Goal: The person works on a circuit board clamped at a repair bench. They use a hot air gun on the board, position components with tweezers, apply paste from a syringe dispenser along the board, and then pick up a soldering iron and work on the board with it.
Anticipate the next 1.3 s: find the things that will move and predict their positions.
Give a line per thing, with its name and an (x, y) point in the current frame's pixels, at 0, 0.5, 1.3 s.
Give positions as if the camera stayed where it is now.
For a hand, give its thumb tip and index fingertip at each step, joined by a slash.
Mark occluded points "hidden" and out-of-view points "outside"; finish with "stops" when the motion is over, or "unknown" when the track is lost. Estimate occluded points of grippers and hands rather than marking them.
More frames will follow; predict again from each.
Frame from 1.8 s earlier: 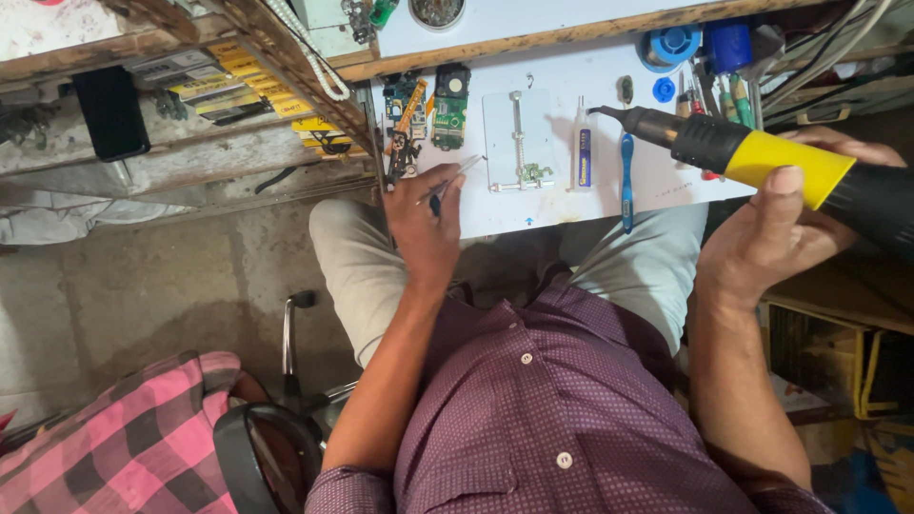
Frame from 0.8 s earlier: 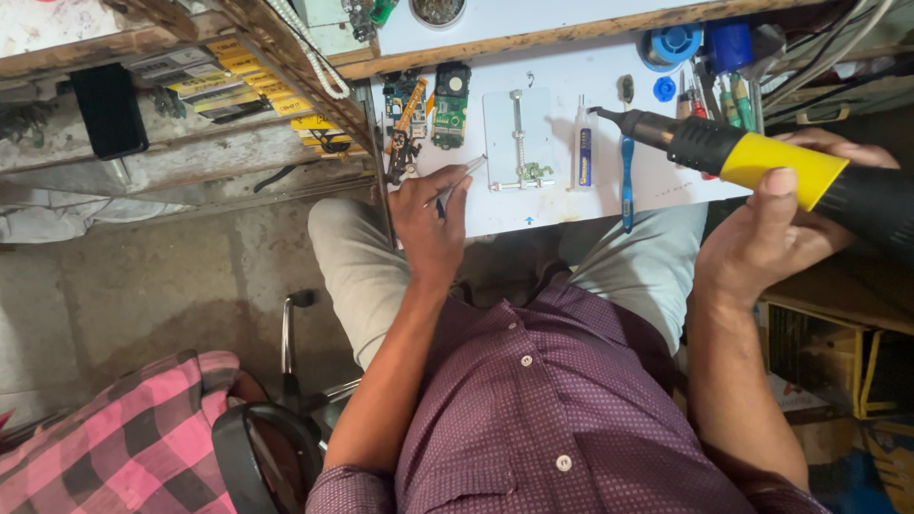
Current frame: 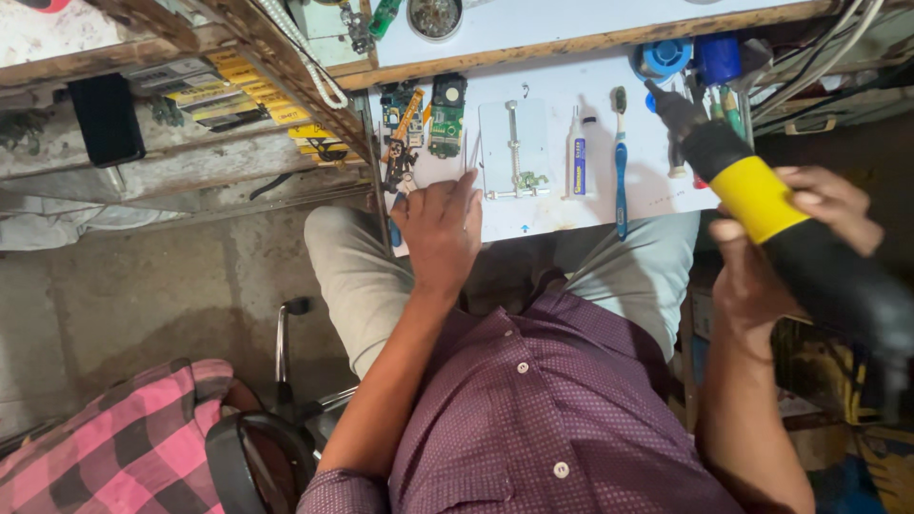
yellow and black hot air gun: (757, 201) (708, 232) (780, 220)
left hand: (478, 198)/(471, 172) (585, 239)/(580, 227) (796, 248)/(750, 221)
right hand: (710, 216)/(807, 202) (666, 247)/(729, 245) (700, 324)/(723, 321)

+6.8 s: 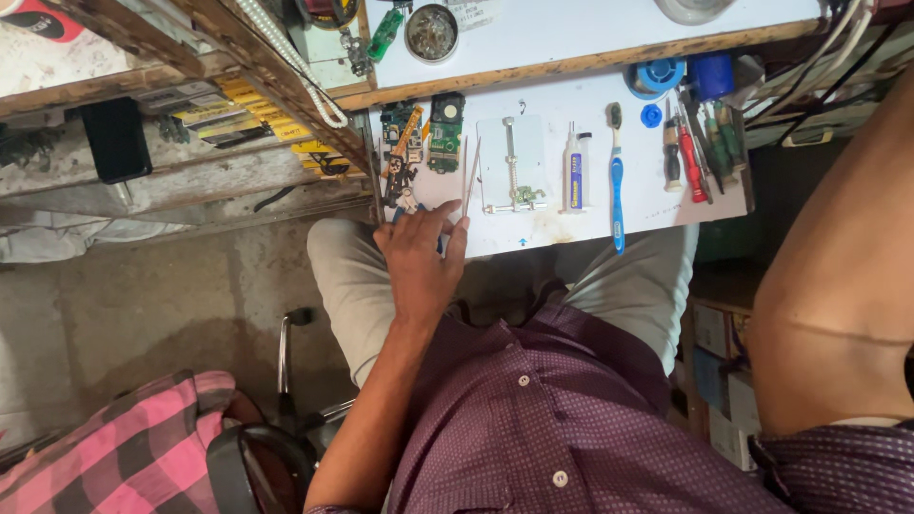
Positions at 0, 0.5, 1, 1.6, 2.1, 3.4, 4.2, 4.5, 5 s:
small green circuit board: (528, 194) (528, 194) (528, 194) (528, 194) (529, 194) (527, 194) (542, 171) (533, 167) (541, 163)
left hand: (464, 224)/(456, 205) (471, 225)/(466, 205) (462, 223)/(460, 209) (469, 221)/(462, 215) (505, 202)/(505, 141) (508, 200)/(514, 126) (513, 198)/(516, 96) (514, 199)/(518, 101) (514, 197)/(520, 103)

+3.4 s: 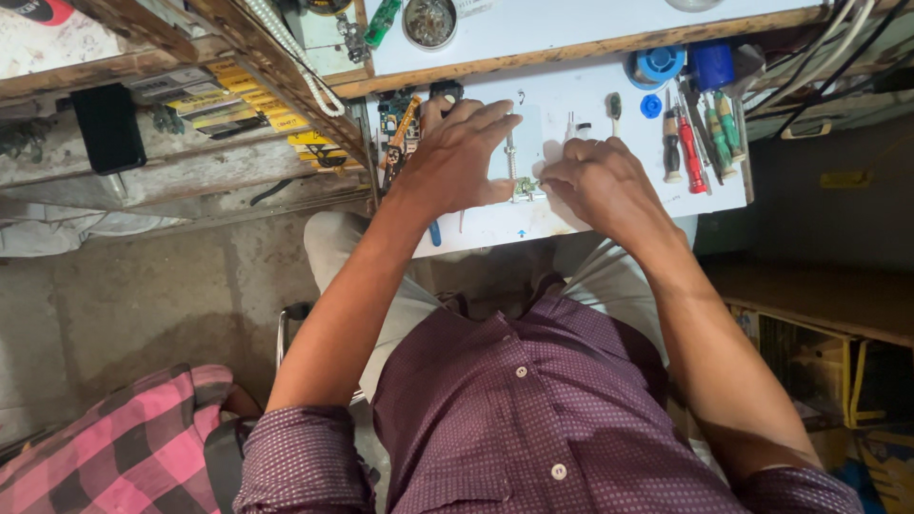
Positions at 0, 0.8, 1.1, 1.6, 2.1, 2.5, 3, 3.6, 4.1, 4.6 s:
small green circuit board: (526, 186) (541, 162) (531, 159) (540, 155) (538, 157) (535, 163) stops
white and blue glue tube: (570, 130) (570, 130) (570, 130) hidden hidden hidden hidden (594, 156) (605, 157) (605, 157)
left hand: (506, 192)/(513, 117) (511, 190)/(515, 87) (512, 191)/(517, 91) (513, 189)/(519, 94) (514, 190)/(519, 93) (513, 190)/(519, 93) (510, 193)/(515, 95) (507, 194)/(511, 100) (504, 188)/(507, 112) (461, 220)/(458, 209)
right hand: (554, 188)/(546, 175) (560, 164)/(559, 157) (550, 155)/(549, 151) (560, 149)/(556, 137) (551, 158)/(532, 139) (550, 165)/(529, 142) (544, 172)/(535, 148) (588, 192)/(579, 172) (592, 197)/(591, 174) (589, 222)/(600, 192)

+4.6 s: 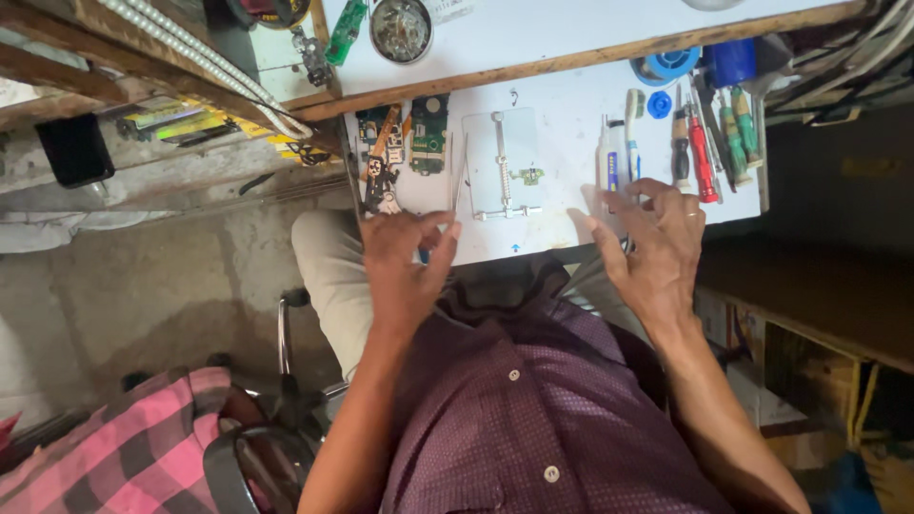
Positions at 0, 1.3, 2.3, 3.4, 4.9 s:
metal tweezers: (456, 180) (453, 158) (484, 163) (456, 155) (456, 186)
white and blue glue tube: (610, 163) (635, 177) (659, 187) (566, 159) hidden
left hand: (454, 227)/(450, 216) (453, 176)/(443, 181) (468, 178)/(463, 162) (457, 176)/(441, 166) (670, 96)/(667, 41)
right hand: (590, 225)/(603, 193) (653, 182)/(658, 164) (683, 183)/(683, 175) (552, 198)/(555, 166) unknown

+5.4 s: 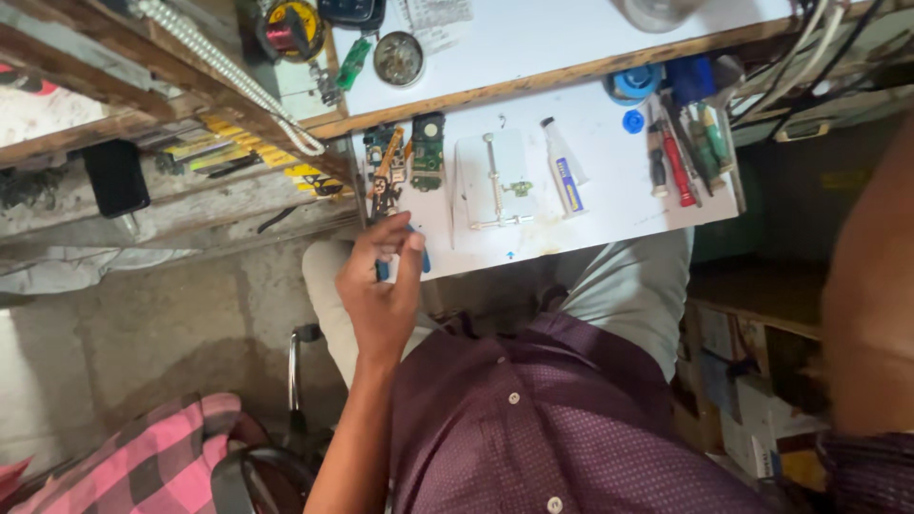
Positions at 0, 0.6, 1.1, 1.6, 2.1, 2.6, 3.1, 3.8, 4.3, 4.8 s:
metal tweezers: (450, 204) (450, 204) (455, 181) (441, 183) (480, 181) (495, 196) (485, 189) stops
blue and white toothbrush: hidden hidden hidden hidden (652, 215) (589, 215) (634, 210) (587, 223) (600, 216) (619, 202)
left hand: (419, 236)/(406, 217) (447, 227)/(434, 221) (458, 205)/(443, 213) (437, 215)/(438, 188) (477, 202)/(475, 183) (500, 214)/(498, 190) (478, 203)/(483, 191) stops

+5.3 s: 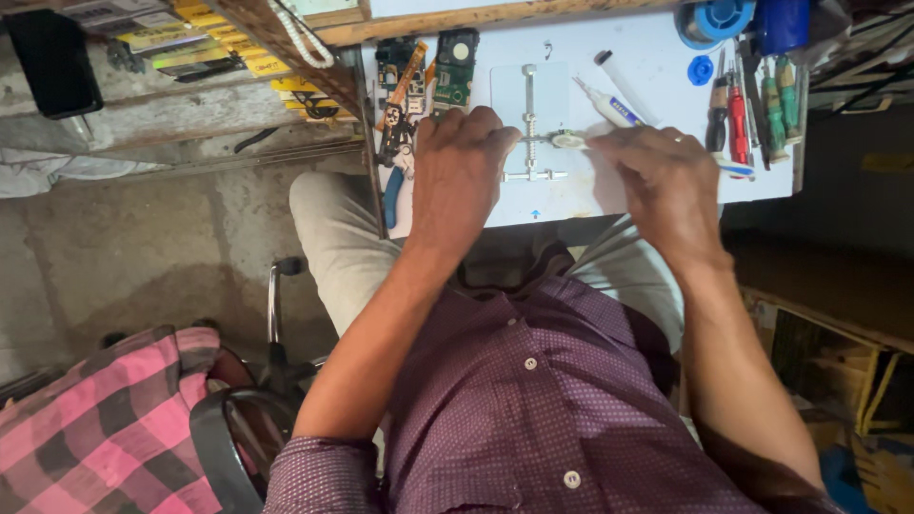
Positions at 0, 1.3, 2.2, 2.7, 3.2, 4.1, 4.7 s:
blue and white toothbrush: (654, 156) (674, 146) (677, 146) (697, 140) (672, 136) (653, 135) (656, 141)
right hand: (621, 166)/(600, 145) (638, 145)/(610, 139) (629, 146)/(607, 136) (647, 141)/(621, 134) (608, 142)/(593, 140) (622, 153)/(592, 139) (617, 154)/(593, 136)

